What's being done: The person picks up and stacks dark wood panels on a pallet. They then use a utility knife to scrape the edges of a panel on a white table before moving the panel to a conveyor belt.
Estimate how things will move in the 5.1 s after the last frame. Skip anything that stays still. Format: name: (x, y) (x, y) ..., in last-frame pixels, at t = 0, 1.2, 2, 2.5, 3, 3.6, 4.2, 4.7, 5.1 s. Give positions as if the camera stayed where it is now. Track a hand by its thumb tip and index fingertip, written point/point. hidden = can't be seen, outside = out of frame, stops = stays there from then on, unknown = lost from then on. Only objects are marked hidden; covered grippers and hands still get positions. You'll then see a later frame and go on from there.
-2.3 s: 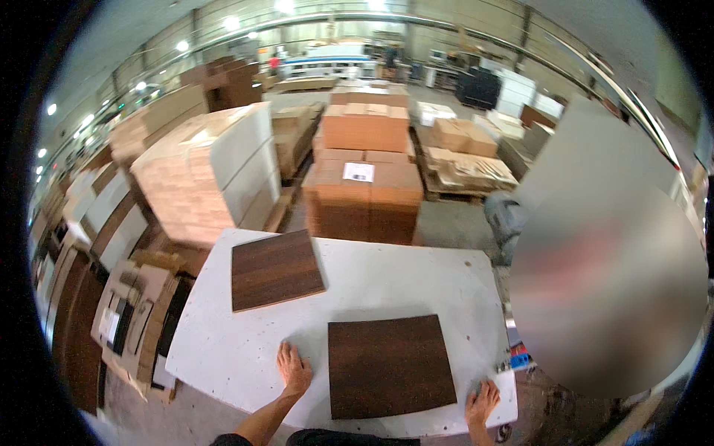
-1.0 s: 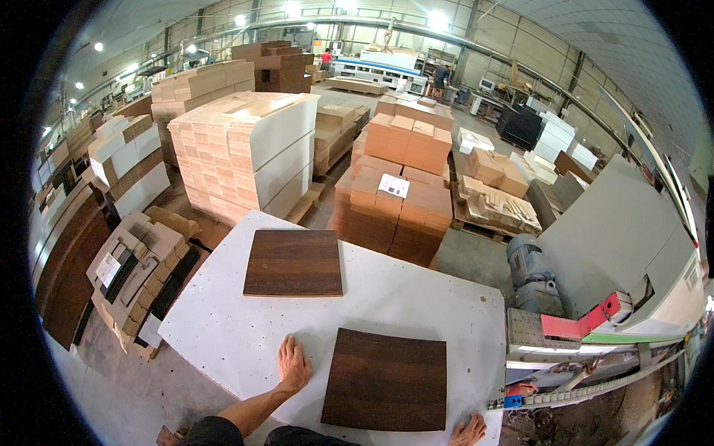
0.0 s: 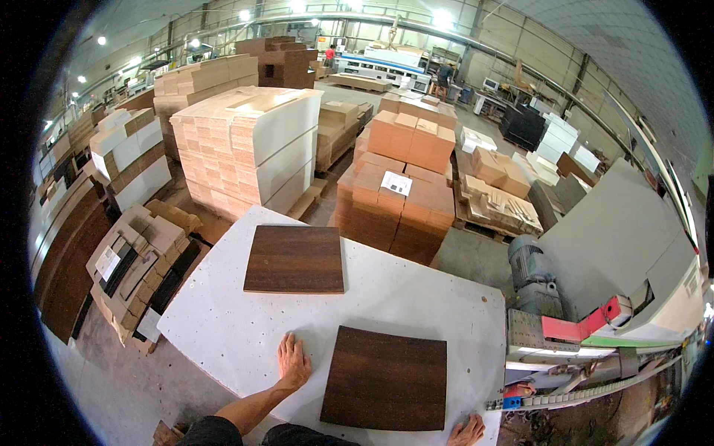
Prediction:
dark wood panel: (623, 366) (623, 366) (623, 366) (623, 366) (623, 366) (616, 397) (473, 395) (418, 385) outside
small stack of dark wood panels: (386, 379) (386, 379) (386, 379) (386, 379) (386, 379) (386, 379) (386, 379) (386, 382) (358, 423)
left hand: (305, 358)/(300, 341) (306, 357)/(299, 340) (318, 368)/(306, 355) (324, 371)/(318, 359) (464, 354)/(458, 357) (478, 358)/(468, 356) (350, 395)/(337, 387) (326, 381)/(311, 362) outside/(297, 440)
right hand: (460, 422)/(472, 414) (459, 422)/(471, 414) (448, 423)/(462, 415) (492, 404)/(486, 399) (451, 402)/(441, 401) (490, 435)/(481, 429) (458, 416)/(457, 412) (427, 398)/(449, 387) (415, 409)/(433, 396)

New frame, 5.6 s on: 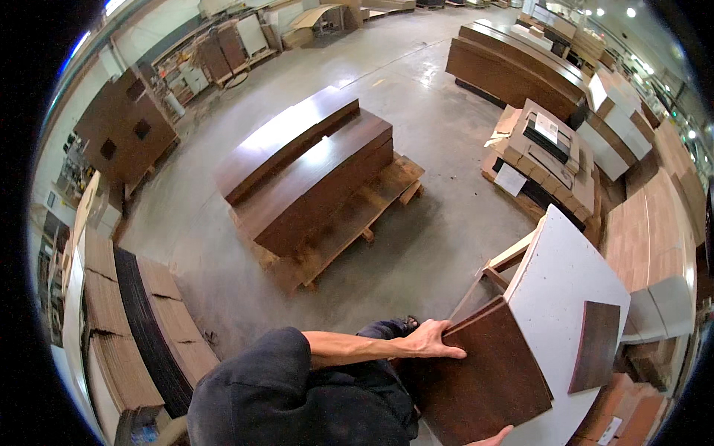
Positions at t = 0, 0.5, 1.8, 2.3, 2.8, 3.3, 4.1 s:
dark wood panel: (477, 377) (533, 410) (543, 396) (438, 372) (300, 281) (238, 229) (240, 190)
small stack of dark wood panels: (477, 374) (521, 406) (542, 390) (460, 365) (350, 294) (276, 252) (258, 211)
left hand: (461, 357)/(452, 335) (494, 384)/(519, 343) (506, 371)/(510, 341) (426, 353)/(413, 331) (309, 287)/(304, 283) (245, 254)/(247, 263) (239, 221)/(241, 231)
right hand: (513, 426)/(518, 422) outside/(535, 445) (525, 443)/(532, 429) (510, 405)/(507, 400) (426, 293)/(426, 298) (322, 226)/(333, 236) (281, 186)/(292, 194)

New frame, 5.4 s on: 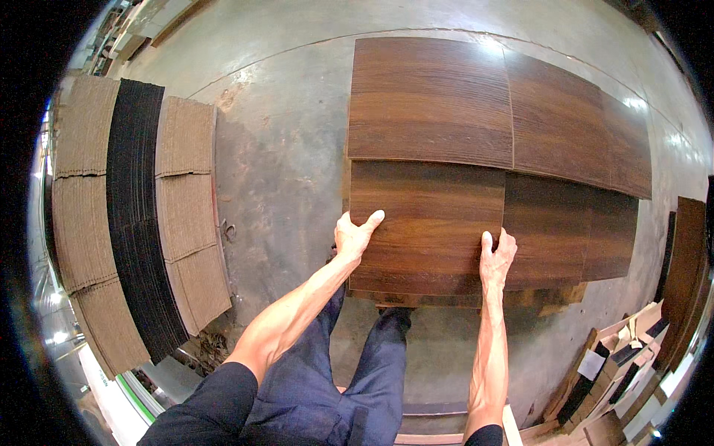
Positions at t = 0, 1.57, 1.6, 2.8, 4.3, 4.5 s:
dark wood panel: (426, 229) (427, 307) (427, 307) hidden hidden hidden
left hand: (382, 214)/(360, 211) (302, 346)/(298, 345) (301, 346)/(296, 348) outside outside outside
right hand: (486, 235)/(499, 227) (311, 428)/(313, 424) (314, 431)/(317, 427) outside stops

